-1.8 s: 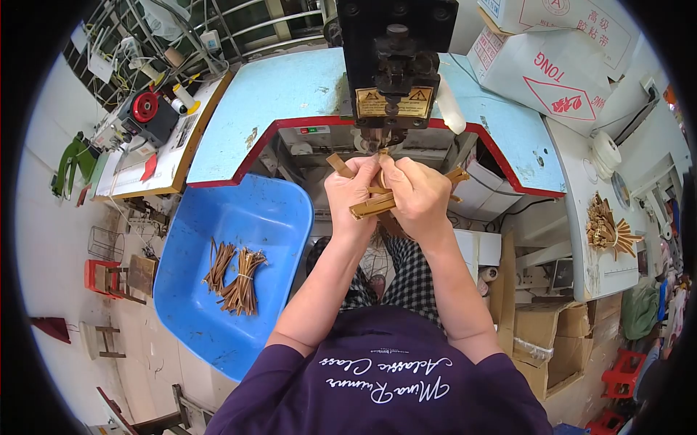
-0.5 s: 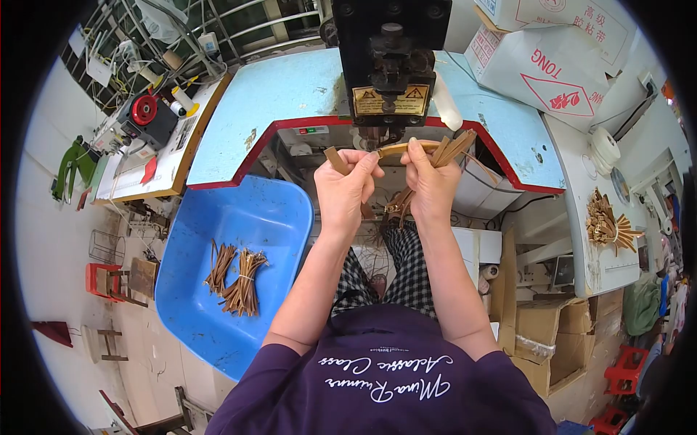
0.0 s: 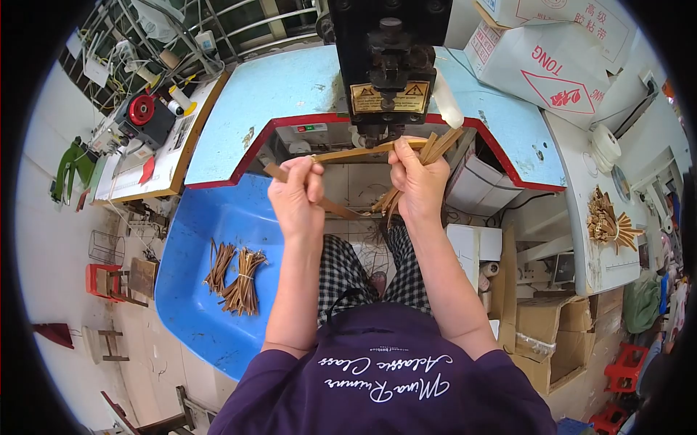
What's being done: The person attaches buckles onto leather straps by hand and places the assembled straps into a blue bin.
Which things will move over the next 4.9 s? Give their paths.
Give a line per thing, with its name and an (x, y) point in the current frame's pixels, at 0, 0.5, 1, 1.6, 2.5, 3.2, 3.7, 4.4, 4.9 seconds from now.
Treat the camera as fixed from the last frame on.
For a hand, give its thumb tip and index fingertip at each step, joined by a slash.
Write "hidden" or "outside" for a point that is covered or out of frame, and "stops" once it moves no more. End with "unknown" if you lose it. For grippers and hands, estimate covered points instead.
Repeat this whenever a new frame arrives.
bundle of brown leather straps: (423, 165) (423, 169) (423, 180) (406, 190) (471, 185) (503, 184) (468, 167) (422, 168) (403, 174)
brown leather strap with buckle: (357, 153) (308, 158) (376, 212) (370, 183) (404, 168) (436, 151) (394, 147) (330, 158) (344, 190)
brown leather strap with buckle: (310, 195) (267, 218) (320, 218) (307, 234) (344, 223) (346, 212) (347, 204) (300, 211) (283, 197)
left hand: (303, 159)/(306, 160) (248, 186)/(251, 186) (345, 230)/(351, 224) (364, 203)/(365, 190) (347, 174)/(355, 179) (378, 153)/(386, 160) (326, 155)/(332, 158) (262, 171)/(269, 173) (304, 176)/(302, 175)
right hand: (403, 142)/(399, 140) (401, 145)/(397, 144) (400, 162)/(392, 167) (375, 182)/(376, 190) (455, 158)/(450, 154) (506, 151)/(499, 149) (463, 138)/(460, 137) (399, 148)/(397, 146) (372, 172)/(373, 173)

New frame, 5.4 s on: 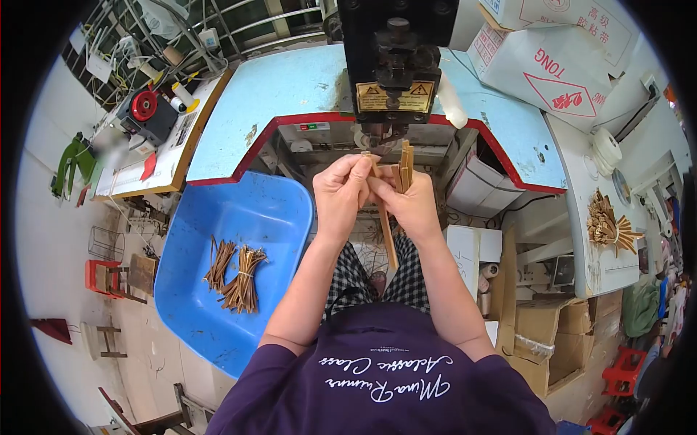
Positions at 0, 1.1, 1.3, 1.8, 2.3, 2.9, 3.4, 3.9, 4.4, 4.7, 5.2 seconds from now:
bundle of brown leather straps: (404, 177) (418, 167) (406, 179) (418, 183) (430, 170) (427, 167) (384, 193) (402, 178) (385, 194) (389, 195) (404, 194)
brown leather strap with buckle: (372, 169) (343, 171) (385, 185) (443, 175) (441, 152) (354, 151) (301, 173) (291, 189) hidden hidden hidden
brown leather strap with buckle: (387, 231) (385, 221) hidden hidden hidden (317, 202) (255, 224) (327, 233) (364, 218) (370, 224) (364, 217)
left hand: (373, 170)/(373, 165) (369, 164)/(373, 154) (359, 163)/(358, 159) (371, 165)/(367, 165) (366, 151)/(364, 154) (284, 159)/(285, 162) (297, 193)/(298, 192) (306, 198)/(320, 195) (326, 171)/(342, 162) (347, 186)/(350, 171) (369, 180)/(374, 167)
right hand: (374, 182)/(373, 184) (387, 157)/(384, 166) (382, 162)/(382, 166) (390, 167)/(391, 160) (408, 143)/(407, 140) (407, 142)/(406, 140) (365, 172)/(360, 178) (379, 167)/(370, 182) (356, 197)/(364, 207) (362, 191)/(366, 202) (376, 186)/(377, 197)

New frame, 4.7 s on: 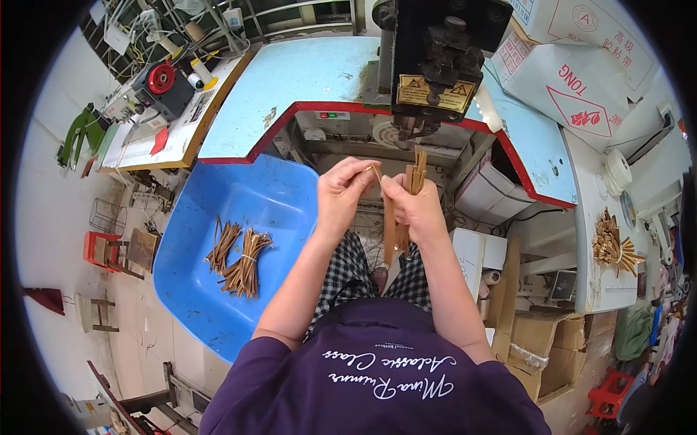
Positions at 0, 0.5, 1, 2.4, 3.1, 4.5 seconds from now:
bundle of brown leather straps: (412, 190) (426, 191) (433, 185) (449, 175) (448, 171) (467, 182)
brown leather strap with buckle: (389, 217) (385, 210) (403, 213) (465, 154) (414, 142) (418, 175)
left hand: (370, 178)/(373, 162) (394, 173)/(402, 161) (405, 179)/(413, 166) (396, 150)/(396, 154) (333, 143)/(336, 143) (385, 196)/(385, 197)
right hand: (385, 184)/(388, 195) (400, 180)/(399, 191) (413, 171)/(410, 178) (432, 150)/(432, 150) (435, 142)/(435, 142) (462, 151)/(452, 154)

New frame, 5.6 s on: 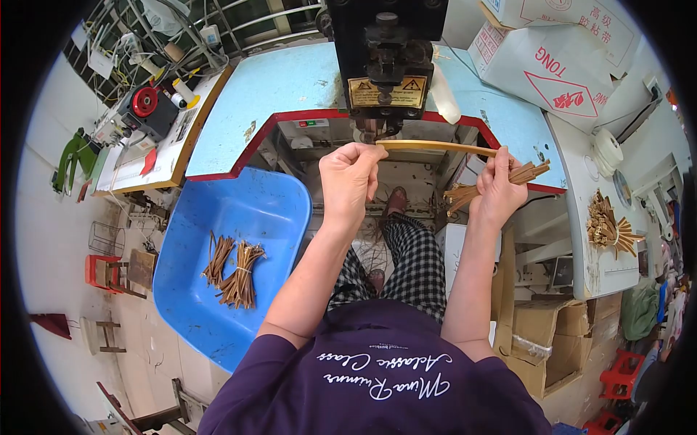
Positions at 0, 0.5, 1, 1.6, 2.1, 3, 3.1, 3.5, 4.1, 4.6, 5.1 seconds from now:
bundle of brown leather straps: (501, 185) (475, 165) (422, 171) (418, 164) (412, 165) (419, 164) (424, 161) (421, 158) (388, 187) (370, 201) (360, 196)
brown leather strap with buckle: (436, 146) (406, 141) (348, 148) (328, 151) (324, 153) (378, 153) (382, 151) (379, 145) (349, 178) (358, 214) hidden
left hand: (379, 152)/(383, 157) (339, 150)/(347, 152) (277, 163)/(284, 163) (269, 172)/(275, 172) (267, 173)/(271, 172) (370, 159)/(371, 163) (371, 154)/(371, 160) (364, 149)/(365, 153) (347, 178)/(347, 171) (355, 225)/(357, 227) (346, 206)/(356, 196)
right hand: (507, 149)/(504, 154) (475, 131)/(475, 142) (420, 132)/(417, 137) (396, 144)/(394, 146) (390, 145)/(386, 149) (396, 149)/(394, 151) (398, 147)/(395, 149) (395, 143)/(393, 145) (358, 183)/(360, 188) (353, 172)/(347, 185) (346, 160)/(336, 162)

